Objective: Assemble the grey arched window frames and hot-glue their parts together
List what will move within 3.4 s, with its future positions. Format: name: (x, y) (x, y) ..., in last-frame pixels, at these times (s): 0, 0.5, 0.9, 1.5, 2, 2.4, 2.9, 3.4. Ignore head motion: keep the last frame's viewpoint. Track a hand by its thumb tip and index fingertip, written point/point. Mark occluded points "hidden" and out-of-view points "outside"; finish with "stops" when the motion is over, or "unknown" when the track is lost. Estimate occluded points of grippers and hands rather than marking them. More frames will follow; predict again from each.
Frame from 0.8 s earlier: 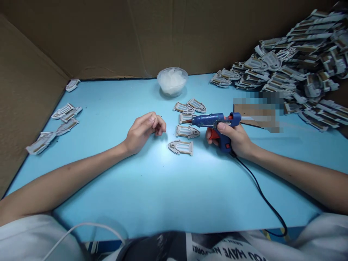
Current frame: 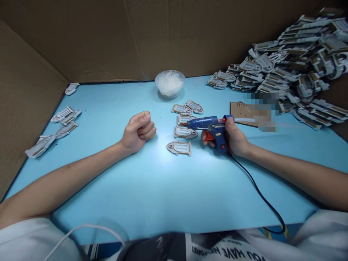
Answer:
left hand: (155, 118)/(145, 128) (162, 128)/(149, 139) (169, 144)/(170, 141) (171, 147)/(176, 146) (170, 149)/(169, 148) (165, 139)/(161, 142) (164, 140)/(165, 142) (164, 134)/(167, 136)

